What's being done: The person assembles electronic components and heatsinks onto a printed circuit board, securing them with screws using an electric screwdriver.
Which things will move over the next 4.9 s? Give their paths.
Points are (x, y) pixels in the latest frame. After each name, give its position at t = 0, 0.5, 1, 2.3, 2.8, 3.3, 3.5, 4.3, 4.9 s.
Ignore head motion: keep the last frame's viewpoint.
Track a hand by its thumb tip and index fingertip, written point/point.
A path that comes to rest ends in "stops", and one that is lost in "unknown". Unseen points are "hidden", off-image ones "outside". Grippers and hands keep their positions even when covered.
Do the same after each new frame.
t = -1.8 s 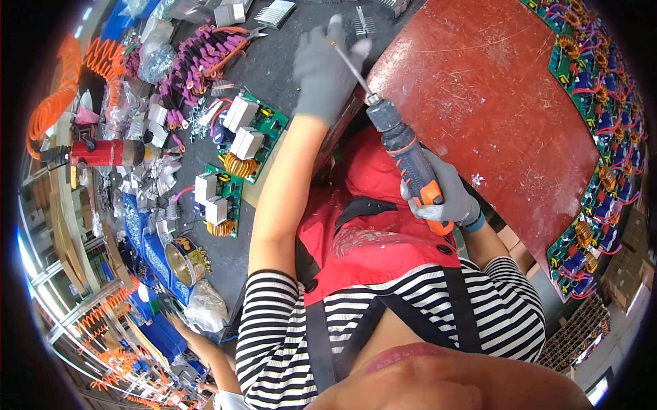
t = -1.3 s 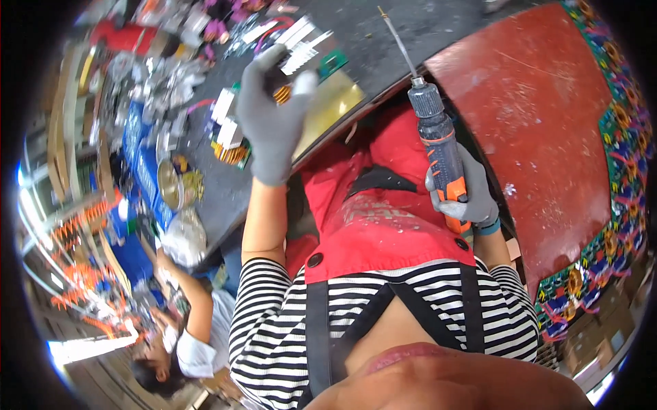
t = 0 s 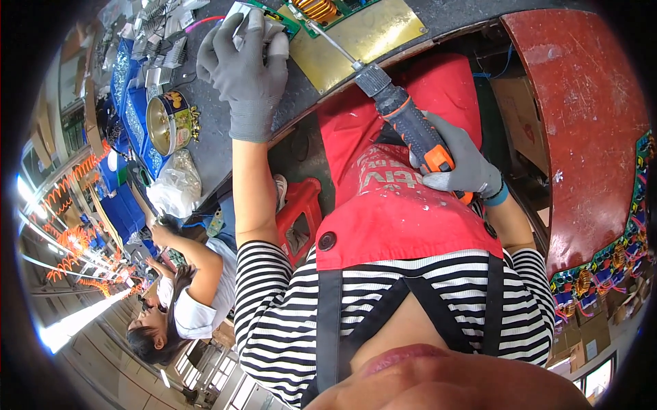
black and orange electric screwdriver: (413, 125) (399, 119) (388, 118) (385, 115) (377, 117) stops
right hand: (426, 181)/(409, 116) (416, 170)/(394, 119) (405, 164)/(381, 121) (403, 162)/(375, 121) (393, 163)/(370, 119) stops

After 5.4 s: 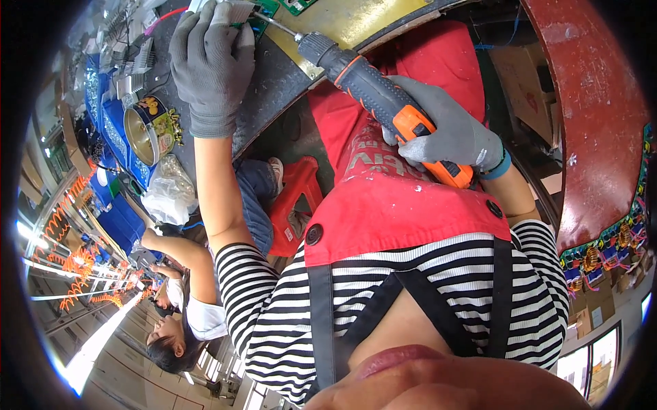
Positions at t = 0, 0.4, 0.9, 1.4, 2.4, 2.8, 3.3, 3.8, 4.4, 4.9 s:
black and orange electric screwdriver: (379, 96) (379, 94) (388, 94) (514, 87) (496, 117) (494, 110) (522, 74) (520, 44) (545, 104) (580, 137)
green circuit board with copper coil: (231, 15) (231, 16) (230, 16) (217, 32) stops
left hand: (250, 23)/(230, 4) (248, 22)/(231, 3) (247, 21)/(229, 4) outside outside outside (390, 67)/(383, 54) (368, 122)/(361, 104) (435, 73)/(429, 61) unknown
right hand: (405, 151)/(372, 99) (405, 151)/(373, 100) (421, 149)/(382, 105) (505, 142)/(501, 77) (504, 186)/(488, 112) (492, 168)/(505, 94) (507, 140)/(527, 73) (507, 109)/(517, 41) (516, 154)/(550, 98) (545, 168)/(581, 134)

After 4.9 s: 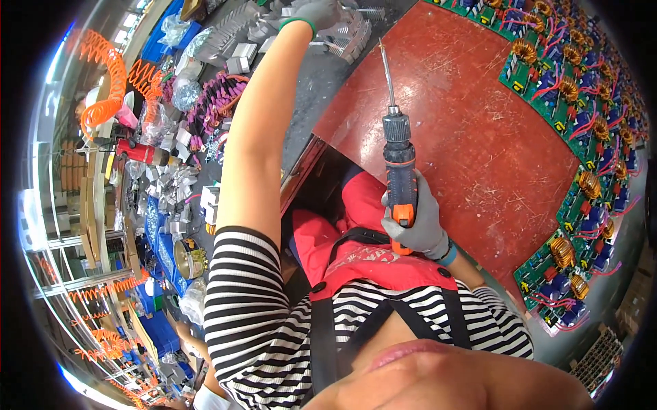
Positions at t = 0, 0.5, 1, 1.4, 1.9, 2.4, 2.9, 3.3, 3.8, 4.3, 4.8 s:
black and orange electric screwdriver: (400, 176) (388, 180) (343, 193) (349, 193) (345, 196) (342, 199) (341, 200) (341, 201) (338, 199) (327, 204) (320, 209)
green circuit board with copper coil: (240, 160) (240, 160) (240, 160) (247, 167) (249, 161) (253, 156) (254, 157) (254, 159) (254, 158) (250, 160) (247, 157)
finned aluminium heatsink: (335, 23) (255, 103) (223, 150) (237, 149) (243, 153) (247, 152) stops
left hand: (338, 6)/outside (247, 90)/(256, 87) (231, 152)/(224, 136) (250, 153)/(239, 136) (254, 149)/(247, 144) (253, 150)/(247, 141) (248, 153)/(246, 141) (249, 152)/(246, 143) (258, 154)/(245, 136) (253, 156)/(234, 139) (256, 154)/(247, 140)
right hand: (386, 220)/(398, 174) (374, 224)/(385, 173) (344, 232)/(343, 183) (347, 234)/(351, 183) (344, 237)/(348, 186) (341, 238)/(342, 187) (340, 239)/(342, 189) (336, 240)/(344, 192) (338, 236)/(340, 188) (330, 235)/(330, 196) (326, 239)/(320, 201)

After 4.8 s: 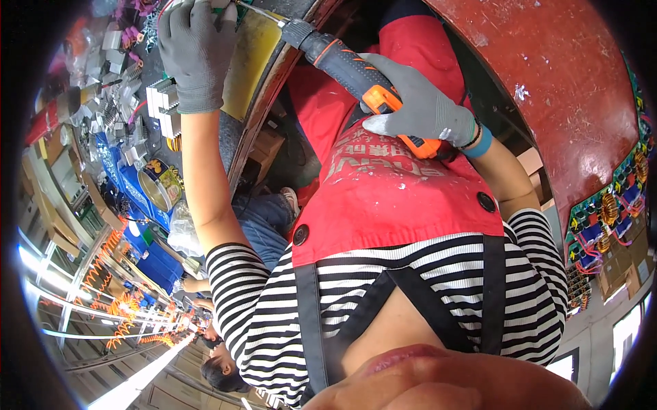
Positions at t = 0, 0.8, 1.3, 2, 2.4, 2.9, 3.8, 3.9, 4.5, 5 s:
black and orange electric screwdriver: (354, 78) (351, 77) (344, 76) (347, 74) (355, 73) (400, 32) outside outside hidden outside
green circuit board with copper coil: (210, 15) (211, 14) (209, 14) (206, 15) (211, 9) (184, 38) stops
finned aluminium heatsink: (219, 4) (220, 3) (221, 3) (219, 3) (221, 1) (184, 17) stops
left hand: (228, 5)/outside (233, 4)/outside (233, 3)/outside (231, 4)/outside (235, 4)/outside (238, 65)/(193, 54) (167, 200)/(165, 200) (171, 200)/(166, 196) (169, 201)/(167, 199) (154, 211)/(154, 212)
right hand: (370, 128)/(352, 64) (367, 125)/(348, 62) (360, 127)/(343, 72) (366, 117)/(340, 80) (380, 113)/(343, 78) (386, 55)/(384, 6) unknown

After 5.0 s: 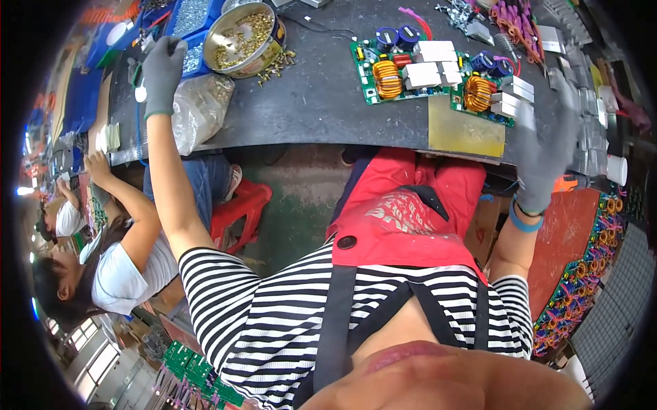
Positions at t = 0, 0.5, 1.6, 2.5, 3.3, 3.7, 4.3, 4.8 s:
green circuit board with copper coil: (406, 68) (401, 67) (391, 66) (384, 64) stops
green circuit board with copper coil: (493, 90) (493, 90) (493, 90) (487, 95) (475, 104) (473, 100) (477, 93) (477, 93)
left hand: (186, 50)/(181, 49) (348, 83)/(345, 74) (347, 78)/(344, 69) (435, 105)/(434, 98) (439, 103)/(433, 97) (437, 101)/(430, 94) (253, 56)/(253, 68) outside
right hand: (519, 100)/(548, 75) (387, 96)/(364, 59) (376, 90)/(364, 60) (471, 106)/(473, 85) (460, 112)/(455, 91) (462, 106)/(459, 92) (479, 119)/(496, 80) (483, 138)/(498, 112)

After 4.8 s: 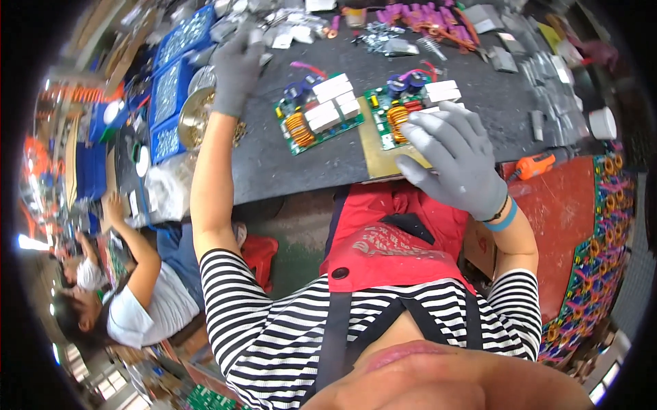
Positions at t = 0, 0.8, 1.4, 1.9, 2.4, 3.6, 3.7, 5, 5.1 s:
black cable with pink ring terminals: hidden hidden (284, 142) (244, 175) (255, 167) (266, 157) stops
black cable with pink ring terminals: hidden hidden (306, 152) (336, 156) stops
left hand: (264, 32)/(257, 42) (364, 2)/outside (265, 164)/(273, 169) (241, 190)/(239, 175) (245, 181)/(243, 164) (182, 175)/(180, 166) (182, 174)/(180, 165) (179, 164)/(178, 160) (175, 166)/(174, 162)
right hand: (410, 157)/(411, 128) (429, 160)/(439, 137) (343, 168)/(322, 146) (343, 163)/(342, 152) (348, 165)/(351, 149) outside outside (286, 6)/outside (281, 12)/outside

